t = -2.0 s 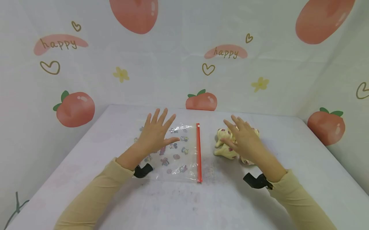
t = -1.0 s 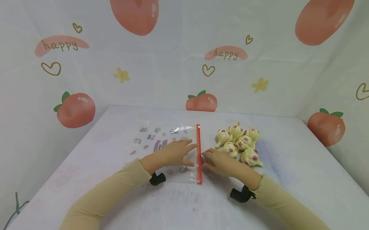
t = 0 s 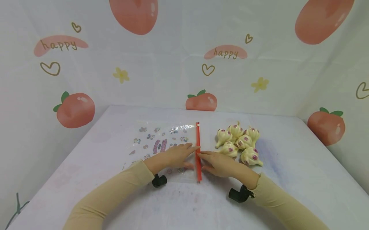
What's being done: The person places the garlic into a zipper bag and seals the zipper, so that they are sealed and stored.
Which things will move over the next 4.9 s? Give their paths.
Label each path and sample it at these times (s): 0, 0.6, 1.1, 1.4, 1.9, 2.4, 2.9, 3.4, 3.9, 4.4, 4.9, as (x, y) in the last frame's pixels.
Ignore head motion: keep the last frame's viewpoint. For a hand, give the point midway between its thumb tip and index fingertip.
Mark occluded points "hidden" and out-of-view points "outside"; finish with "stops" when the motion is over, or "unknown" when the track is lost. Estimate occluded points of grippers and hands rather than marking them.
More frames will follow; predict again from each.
left hand: (196, 159) (193, 158) (191, 153) (190, 149) (187, 150) (186, 147) (183, 143) stops
right hand: (198, 163) (196, 160) (196, 159) (197, 163) (197, 163) (197, 164) (198, 164) (198, 163) (204, 154) (220, 145) (225, 149)

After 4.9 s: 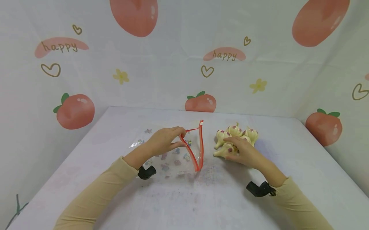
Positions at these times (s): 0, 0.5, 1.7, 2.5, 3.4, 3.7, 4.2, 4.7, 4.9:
white garlic bulb with purple spots: (227, 151) (227, 151) (227, 145) (224, 139) (213, 139) (209, 140) (204, 142) (200, 144) (199, 144)
right hand: (224, 150) (224, 152) (225, 147) (224, 141) (210, 140) (206, 141) (200, 143) (196, 145) (195, 145)

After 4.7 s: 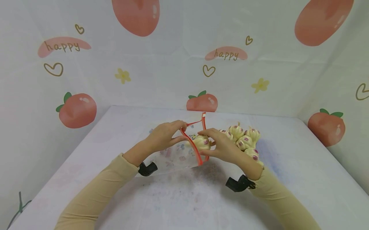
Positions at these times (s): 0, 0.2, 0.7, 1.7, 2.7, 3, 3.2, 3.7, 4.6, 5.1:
white garlic bulb with purple spots: (201, 143) (200, 144) (197, 146) (181, 151) stops
right hand: (197, 144) (196, 145) (195, 146) (199, 144) (231, 140) (240, 140) (245, 142) (251, 148) (251, 157) (250, 158)

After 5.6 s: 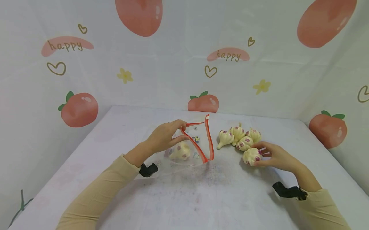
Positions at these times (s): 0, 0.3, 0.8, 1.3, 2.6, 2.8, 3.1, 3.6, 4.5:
white garlic bulb with purple spots: (252, 157) (251, 153) (247, 148) (241, 146) (228, 140) (226, 140) (221, 141) (215, 142) (205, 145)
right hand: (252, 157) (251, 154) (248, 150) (242, 146) (230, 141) (227, 141) (222, 142) (215, 143) (204, 146)

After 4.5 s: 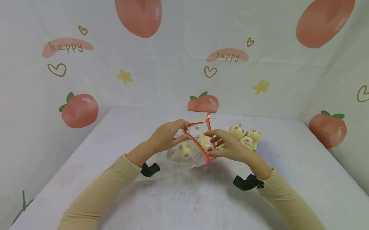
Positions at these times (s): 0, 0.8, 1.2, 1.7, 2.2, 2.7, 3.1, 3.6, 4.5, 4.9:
white garlic bulb with purple spots: (205, 145) (199, 148) (198, 149) (196, 150) stops
right hand: (204, 146) (201, 147) (199, 148) (199, 149) (201, 148) (207, 146) (221, 142) (236, 139) (247, 139) (247, 141)

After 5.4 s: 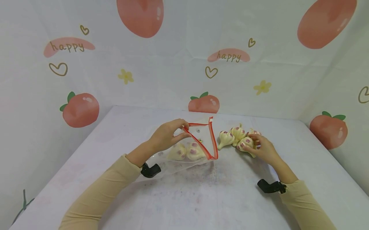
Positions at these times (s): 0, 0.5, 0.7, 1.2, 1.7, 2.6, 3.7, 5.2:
white garlic bulb with purple spots: (246, 144) (246, 145) (245, 145) (245, 145) (245, 146) (248, 141) (244, 137) (230, 139)
right hand: (246, 142) (245, 143) (246, 143) (246, 143) (246, 143) (250, 139) (246, 135) (232, 138)

